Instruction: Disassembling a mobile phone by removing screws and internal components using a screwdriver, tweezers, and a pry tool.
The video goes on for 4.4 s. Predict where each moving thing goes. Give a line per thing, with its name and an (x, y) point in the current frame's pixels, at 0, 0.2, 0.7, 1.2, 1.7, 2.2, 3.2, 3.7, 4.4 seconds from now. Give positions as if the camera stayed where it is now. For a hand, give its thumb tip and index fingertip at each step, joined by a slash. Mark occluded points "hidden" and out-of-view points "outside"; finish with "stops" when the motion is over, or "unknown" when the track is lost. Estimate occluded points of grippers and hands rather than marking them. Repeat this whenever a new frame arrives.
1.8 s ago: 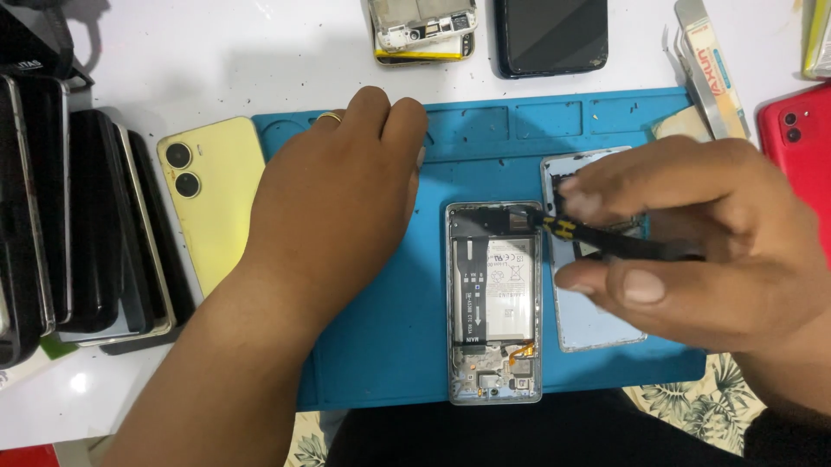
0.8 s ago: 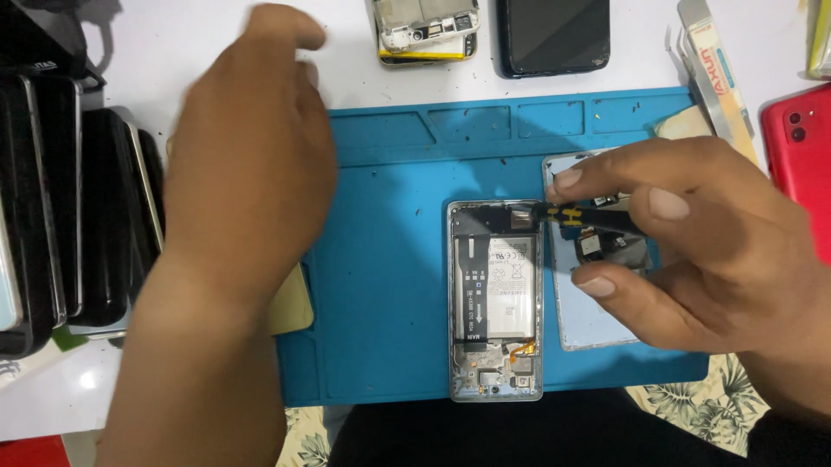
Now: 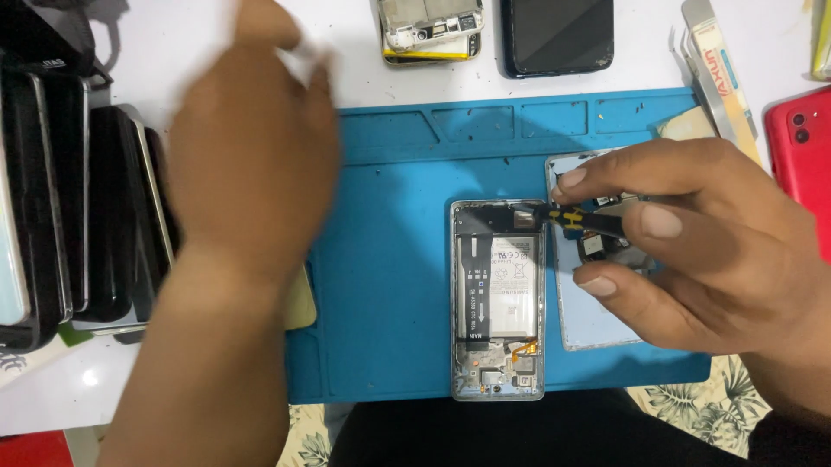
black and yellow screwdriver: (592, 222) (590, 222) (590, 226) (624, 191) (673, 160) (736, 66) (732, 81) (704, 92) (596, 180)
left hand: (319, 61)/(295, 54) (310, 24)/(272, 61) (411, 142)/(453, 123) (416, 157)/(446, 145) (418, 165)/(445, 156) (478, 205)/(494, 189) (599, 241)/(593, 259) (430, 144)/(423, 136) (428, 200)/(414, 166)
right hand: (595, 272)/(637, 224) (592, 275)/(633, 235) (588, 258)/(625, 248) (646, 217)/(711, 88) (670, 174)/(814, 25) (818, 37)/(820, 44) (820, 34)/(816, 26) (770, 60)/(758, 30) (618, 208)/(678, 77)

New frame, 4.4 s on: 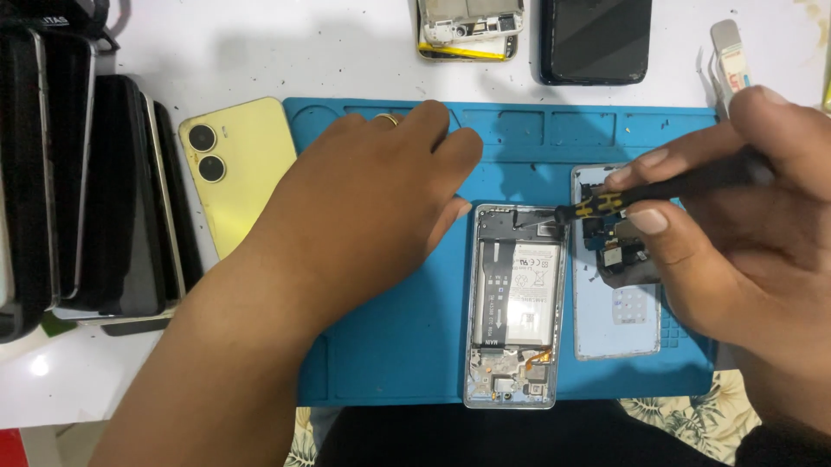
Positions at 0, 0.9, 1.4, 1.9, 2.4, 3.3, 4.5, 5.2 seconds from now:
black and yellow screwdriver: (643, 195) (604, 262) (616, 237) (599, 244) (595, 252) (640, 232) (772, 124) (798, 90)
left hand: (457, 202)/(448, 166) (460, 205)/(453, 164) (459, 209)/(451, 171) (457, 208)/(451, 170) (462, 209)/(453, 166) (462, 207)/(454, 170) (461, 208)/(450, 170) (475, 206)/(492, 228)
right hand: (658, 224)/(748, 99) (630, 271)/(633, 244) (620, 256)/(584, 217) (575, 311)/(636, 265) (629, 293)/(627, 229) (628, 278)/(724, 182) (767, 150)/outside outside

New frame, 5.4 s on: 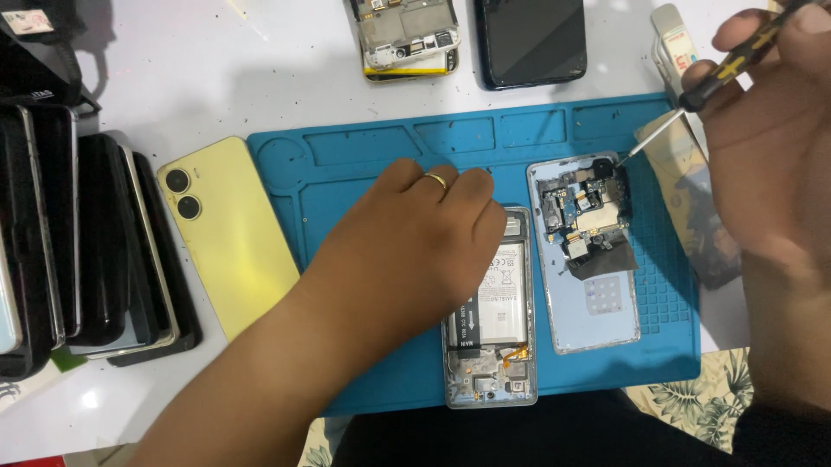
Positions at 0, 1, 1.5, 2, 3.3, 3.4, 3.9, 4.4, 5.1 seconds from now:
black and yellow screwdriver: (731, 65) (721, 78) (718, 81) (715, 82) (663, 114) (680, 108) (699, 109) (676, 146) (626, 191)
opened phone with exposed battery: (491, 311) (491, 311) (491, 311) (491, 311) (495, 287) (495, 287) (479, 280) (470, 284) (467, 282)
left hand: (455, 210)/(456, 243) (470, 219)/(479, 234) (487, 262)/(559, 265) (570, 257)/(615, 247) (570, 387)/(466, 295) (566, 385)/(467, 286) (477, 317)/(462, 306) (415, 343)/(440, 291) (415, 329)/(439, 279)
right hand: (782, 40)/(787, 32) (797, 35)/(816, 20) (794, 36)/(779, 19) (776, 39)/(774, 20) (673, 98)/(674, 71) (669, 95)/(680, 71) (677, 101)/(693, 77) (637, 168)/(780, 9) (603, 214)/(650, 128)

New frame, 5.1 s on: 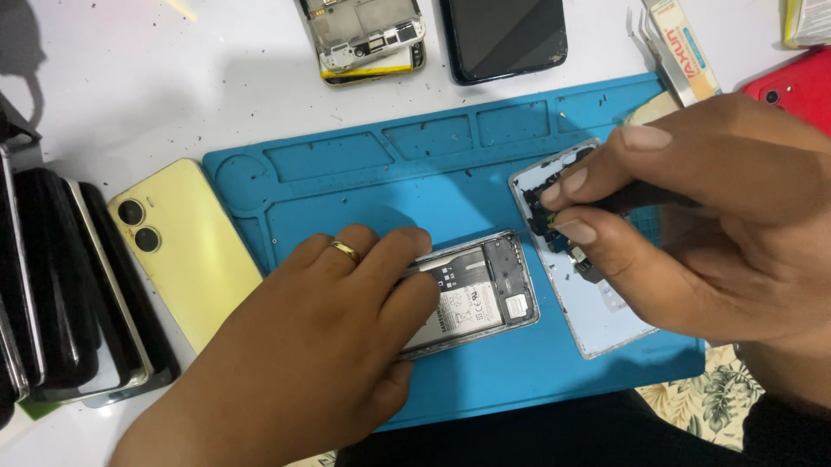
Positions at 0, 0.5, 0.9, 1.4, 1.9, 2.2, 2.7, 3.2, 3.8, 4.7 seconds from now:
black and yellow screwdriver: (608, 204) (608, 200) (582, 220) (582, 225) (563, 261) (562, 260) (561, 259) (559, 258) (562, 275) hidden
opened phone with exposed battery: (448, 298) (440, 304) (433, 308) (432, 310) (428, 314) stops
left hand: (395, 356)/(415, 302) (381, 362)/(405, 311) (384, 365)/(454, 289) (383, 367)/(453, 291) (380, 368)/(455, 290) (378, 372)/(455, 292) (370, 368)/(453, 296) (376, 373)/(452, 294) (377, 369)/(451, 293) (380, 368)/(453, 287)
right hand: (586, 225)/(630, 135) (585, 222)/(627, 124) (563, 248)/(611, 142) (579, 256)/(621, 160) (573, 313)/(551, 234) (584, 354)/(534, 298) (605, 316)/(541, 274) (583, 278)/(514, 251) (555, 302)/(544, 300) (609, 264)/(536, 257)

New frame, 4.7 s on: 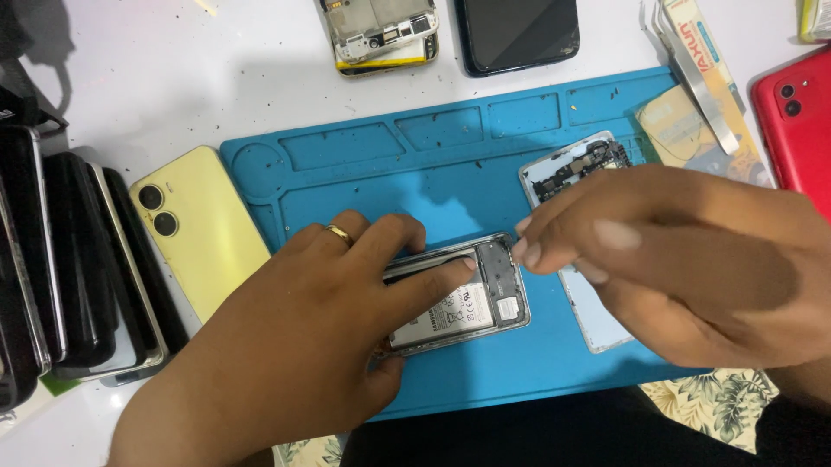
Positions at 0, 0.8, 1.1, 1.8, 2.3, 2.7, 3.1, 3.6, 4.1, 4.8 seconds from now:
black and yellow screwdriver: hidden (549, 161) (579, 132) (564, 150) (618, 127) (623, 166) (613, 172) (603, 192) (601, 205) (575, 253)
left hand: (389, 353)/(463, 275) (386, 353)/(460, 277) (388, 352)/(461, 277) (443, 308)/(427, 241) (380, 241)/(378, 271) (344, 189)/(340, 208) (350, 191)/(357, 187) (378, 190)/(347, 225) (382, 186)/(335, 239) (383, 198)/(361, 193)
right hand: (619, 249)/(546, 243) (559, 157)/(558, 40) (583, 130)/(608, 8) (571, 139)/(602, 59) (622, 112)/(616, 104) (602, 190)/(657, 62) (589, 189)/(642, 75) (594, 214)/(642, 109) (585, 227)/(636, 120) (599, 245)/(554, 245)

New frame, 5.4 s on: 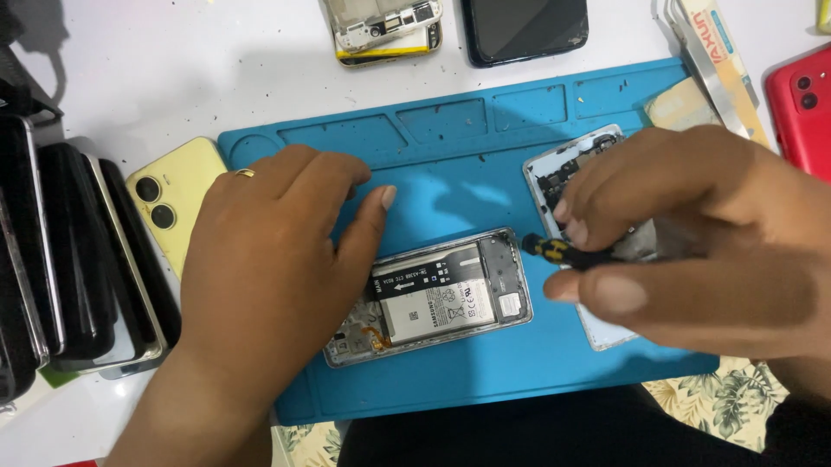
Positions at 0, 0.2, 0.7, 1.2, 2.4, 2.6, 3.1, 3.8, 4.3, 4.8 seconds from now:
black and yellow screwdriver: (578, 257) (592, 252) (581, 260) (634, 163) (478, 254) (475, 253) (595, 157) (631, 193) (706, 142) (606, 220)
left hand: (384, 194)/(364, 186) (384, 196)/(364, 187) (385, 194)/(363, 189) (390, 203)/(367, 191) (421, 259)/(392, 233) (421, 259)/(393, 236) (420, 259)/(388, 248) (425, 260)/(393, 243) (419, 256)/(390, 242) (415, 257)/(384, 249)
right hand: (595, 308)/(589, 239) (603, 255)/(549, 238) (593, 299)/(585, 245) (635, 188)/outside (536, 244)/(449, 199) (530, 243)/(446, 201) (633, 173)/(627, 25) (648, 229)/(582, 97) (765, 114)/(677, 104) (627, 259)/(654, 96)

